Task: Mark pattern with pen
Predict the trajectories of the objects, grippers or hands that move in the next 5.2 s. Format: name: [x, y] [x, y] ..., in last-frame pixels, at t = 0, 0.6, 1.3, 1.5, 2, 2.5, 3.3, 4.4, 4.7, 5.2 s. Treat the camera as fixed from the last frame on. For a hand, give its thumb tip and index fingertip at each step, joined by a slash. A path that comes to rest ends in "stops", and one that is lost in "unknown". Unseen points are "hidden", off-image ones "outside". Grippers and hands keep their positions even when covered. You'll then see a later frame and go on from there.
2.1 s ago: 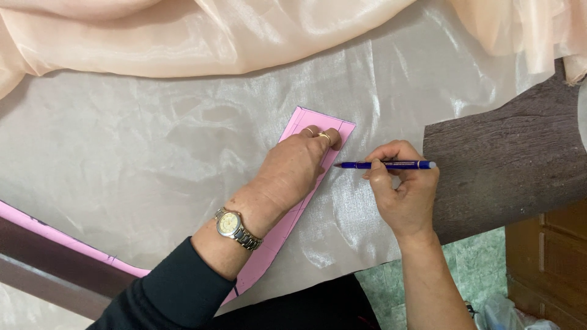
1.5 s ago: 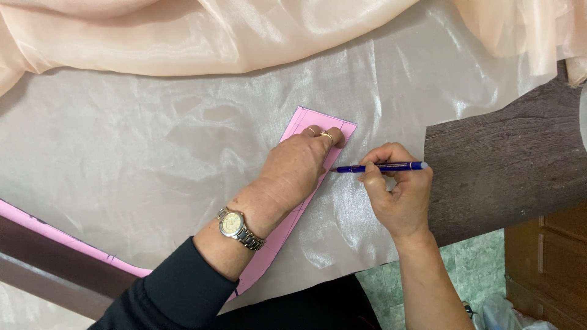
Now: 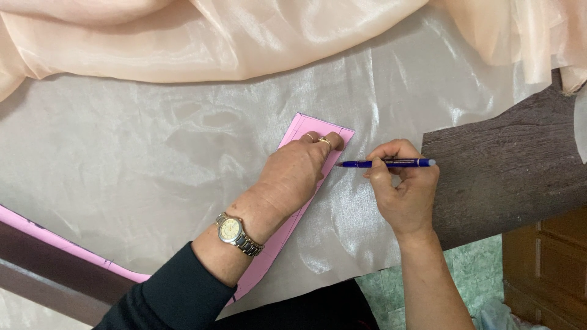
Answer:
blue pen: [385, 163] [393, 156] [396, 151] [402, 145] [404, 142] [408, 139] [406, 138] [415, 132] [410, 133] [410, 131]
left hand: [316, 178]/[336, 152] [315, 178]/[338, 148] [315, 179]/[338, 145] [315, 181]/[338, 147] [314, 178]/[340, 142] [313, 179]/[343, 137] stops
right hand: [374, 159]/[370, 161] [381, 154]/[377, 155] [384, 147]/[379, 150] [390, 141]/[385, 142] [391, 138]/[387, 140] [397, 135]/[392, 137] [394, 134]/[391, 136] [404, 127]/[400, 129] [398, 126]/[393, 129] [397, 126]/[393, 128]

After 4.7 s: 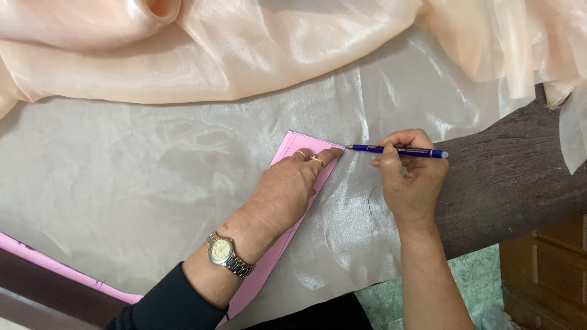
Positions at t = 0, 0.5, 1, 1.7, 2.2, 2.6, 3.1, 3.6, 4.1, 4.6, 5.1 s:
blue pen: [397, 151] [397, 149] [399, 150] [399, 156] [400, 153] [400, 151] [397, 151] [399, 151] [399, 151] [413, 157] [492, 189]
right hand: [385, 145]/[381, 147] [385, 145]/[381, 147] [387, 145]/[383, 146] [387, 150]/[383, 153] [388, 149]/[385, 151] [388, 147]/[384, 148] [386, 147]/[383, 148] [387, 147]/[384, 149] [386, 146]/[384, 148] [401, 152]/[398, 153] [470, 195]/[463, 172]

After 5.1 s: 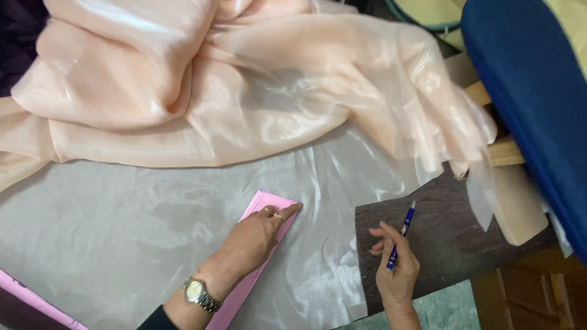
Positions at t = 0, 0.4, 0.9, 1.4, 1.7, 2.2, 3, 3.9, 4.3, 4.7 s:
blue pen: [401, 237] [406, 236] [390, 227] [350, 275] [257, 320] outside [245, 325] [242, 325] outside outside
long dark brown weight bar: [18, 316] [18, 316] [18, 316] [18, 316] [18, 316] [18, 316] outside outside outside outside
left hand: [265, 238]/[297, 205] [277, 286]/[277, 278] outside outside outside outside outside outside outside outside
right hand: [387, 241]/[382, 223] [387, 242]/[384, 233] [372, 230]/[372, 226] [342, 268]/[342, 250] outside/[251, 295] outside [227, 322]/[231, 314] [225, 311]/[229, 311] outside outside

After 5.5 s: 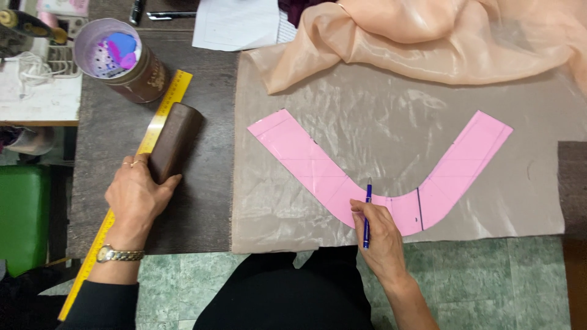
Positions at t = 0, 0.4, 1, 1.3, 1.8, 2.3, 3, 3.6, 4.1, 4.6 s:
blue pen: [368, 215] [363, 215] [364, 215] [364, 216] [363, 216] [362, 229] [370, 214] [412, 229] [412, 233] [419, 236]
curved pink paper pattern: [394, 213] [394, 213] [394, 213] [395, 216] [400, 216] [407, 219] [393, 214] [392, 217] [389, 217] [387, 217]
long dark brown weight bar: [157, 170] [157, 182] stops
left hand: [179, 178]/[149, 160] [218, 141]/[225, 136] [240, 122]/[243, 132] [257, 129]/[247, 131] [342, 118]/[334, 120] [409, 157]/[401, 154] [385, 118]/[389, 115] [435, 90]/[435, 101] [482, 85]/[468, 102] [458, 80]/[466, 91]
right hand: [355, 217]/[352, 206] [351, 219]/[348, 203] [352, 219]/[349, 202] [351, 220]/[349, 202] [349, 220]/[346, 205] [354, 220]/[357, 212] [352, 216]/[352, 206] [361, 238]/[398, 212] [367, 231]/[400, 216] [385, 230]/[408, 219]

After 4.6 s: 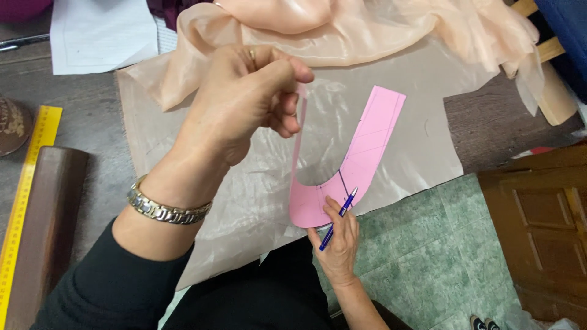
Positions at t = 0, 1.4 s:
blue pen: [338, 219] [413, 182]
curved pink paper pattern: [320, 204] [331, 171]
left hand: [294, 75]/[305, 84] [243, 35]/[261, 22]
right hand: [309, 222]/[324, 207] [395, 176]/[390, 176]

